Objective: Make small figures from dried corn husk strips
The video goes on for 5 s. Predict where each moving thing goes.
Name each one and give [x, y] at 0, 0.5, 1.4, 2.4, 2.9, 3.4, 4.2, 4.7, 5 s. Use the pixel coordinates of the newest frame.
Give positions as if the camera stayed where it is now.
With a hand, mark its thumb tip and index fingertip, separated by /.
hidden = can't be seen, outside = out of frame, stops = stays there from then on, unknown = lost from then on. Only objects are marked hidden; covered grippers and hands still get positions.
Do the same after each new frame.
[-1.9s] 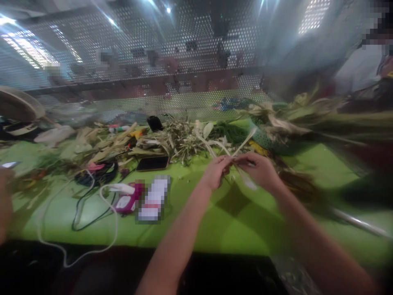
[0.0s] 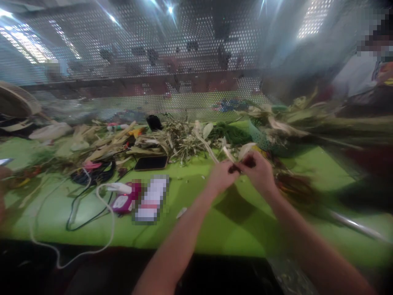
pale corn husk strip figure: [235, 163] [236, 161] [236, 164] [236, 163] [234, 164] [234, 162] [230, 158] [223, 156] [231, 158]
right hand: [236, 163]/[245, 164] [240, 160]/[241, 159] [241, 166]/[240, 166] [244, 163]/[241, 164] [239, 165]/[236, 166] [238, 166]/[233, 164] [235, 169]/[235, 172] [230, 181]/[230, 185] [240, 158]/[241, 164]

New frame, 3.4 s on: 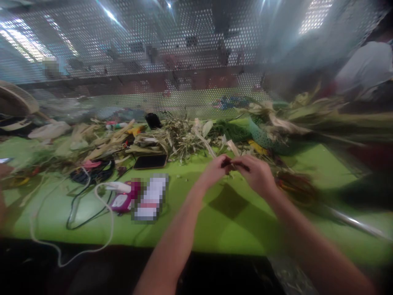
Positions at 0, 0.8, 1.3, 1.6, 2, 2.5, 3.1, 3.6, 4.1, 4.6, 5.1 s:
pale corn husk strip figure: [234, 161] [229, 156] [222, 154] [231, 157] [228, 158] [238, 162] [235, 166] [237, 164] [234, 161] [230, 158] [232, 159]
left hand: [236, 165]/[233, 165] [234, 160]/[234, 154] [223, 152]/[227, 155] [229, 154]/[232, 160] [226, 153]/[227, 162] [239, 163]/[238, 170] [246, 177]/[245, 177] [243, 167]/[247, 174] unknown
right hand: [238, 164]/[232, 162] [234, 167]/[234, 170] [230, 179]/[230, 183] [240, 156]/[241, 162] [237, 160]/[241, 159] [243, 155]/[245, 159] [235, 164]/[236, 166] [242, 156]/[238, 153] [238, 158]/[244, 165] [241, 156]/[242, 159] [241, 157]/[243, 160]

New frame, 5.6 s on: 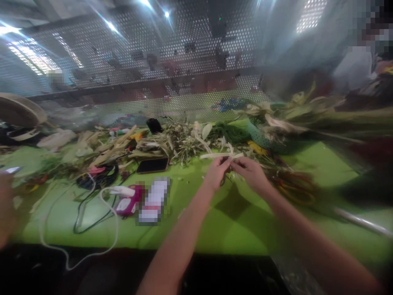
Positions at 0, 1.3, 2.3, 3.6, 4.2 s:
left hand: [233, 158]/[233, 159] [245, 170]/[245, 168] [230, 157]/[232, 160] [227, 154]/[228, 160] [230, 157]/[231, 163]
right hand: [231, 165]/[234, 171] [243, 158]/[242, 158] [236, 161]/[239, 162] [234, 165]/[239, 171] [240, 157]/[240, 158]

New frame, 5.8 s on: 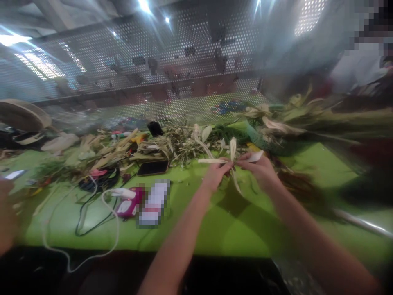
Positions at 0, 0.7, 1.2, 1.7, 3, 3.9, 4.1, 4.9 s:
pale corn husk strip figure: [233, 162] [228, 161] [232, 163] [223, 158] [204, 150] stops
left hand: [233, 163]/[232, 166] [229, 161]/[227, 162] [234, 164]/[232, 166] [226, 159]/[223, 160] [205, 152]/[205, 150] [206, 150]/[207, 150] [206, 150]/[208, 151] [205, 153]/[204, 154]
right hand: [236, 162]/[241, 161] [229, 167]/[232, 168] [236, 160]/[238, 160] [228, 156]/[232, 155] [209, 148]/[209, 149] [207, 148]/[208, 148] [207, 148]/[210, 148] [205, 151]/[205, 151]

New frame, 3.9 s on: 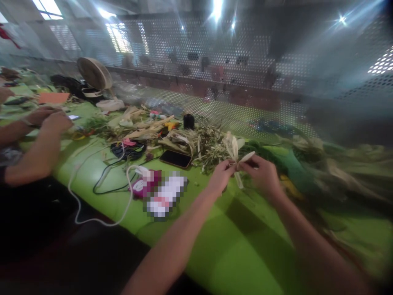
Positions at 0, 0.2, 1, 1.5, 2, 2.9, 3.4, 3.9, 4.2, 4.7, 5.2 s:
pale corn husk strip figure: [236, 163] [237, 163] [234, 163] [238, 163] [238, 165] [238, 168] stops
left hand: [239, 166]/[239, 166] [240, 166]/[240, 167] [235, 168]/[233, 168] [241, 169]/[242, 171] [238, 170]/[239, 173] [237, 174]/[238, 175] [236, 177]/[236, 179] [237, 179]/[238, 181] [239, 179]/[238, 182] [240, 179]/[235, 175] [240, 178]/[240, 174]
right hand: [241, 164]/[240, 164] [241, 164]/[243, 165] [238, 166]/[237, 165] [238, 164]/[243, 166] [250, 156]/[249, 159] [242, 168]/[240, 170] [241, 172]/[237, 174] [241, 174]/[238, 177] [243, 175]/[239, 178] [243, 175]/[237, 176] [248, 173]/[242, 173]

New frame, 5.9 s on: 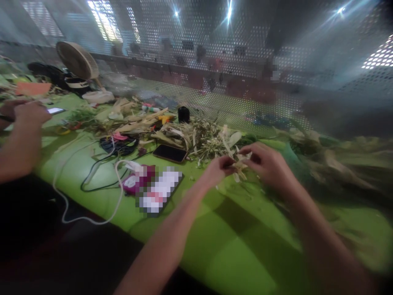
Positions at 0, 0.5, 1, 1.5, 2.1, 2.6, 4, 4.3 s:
pale corn husk strip figure: [238, 163] [234, 160] [229, 154] [229, 155] [225, 152] [227, 154] [235, 157] [237, 158]
left hand: [238, 170]/[236, 167] [236, 163]/[231, 160] [233, 156]/[226, 154] [237, 158]/[233, 155] [226, 151]/[227, 152] [231, 155]/[229, 156] [237, 159]/[235, 166] [240, 162]/[238, 169]
right hand: [245, 161]/[239, 157] [241, 160]/[237, 157] [232, 164]/[232, 162] [236, 163]/[233, 165] [233, 174]/[234, 176] [230, 165]/[230, 164] [239, 156]/[241, 159] [242, 153]/[247, 157]

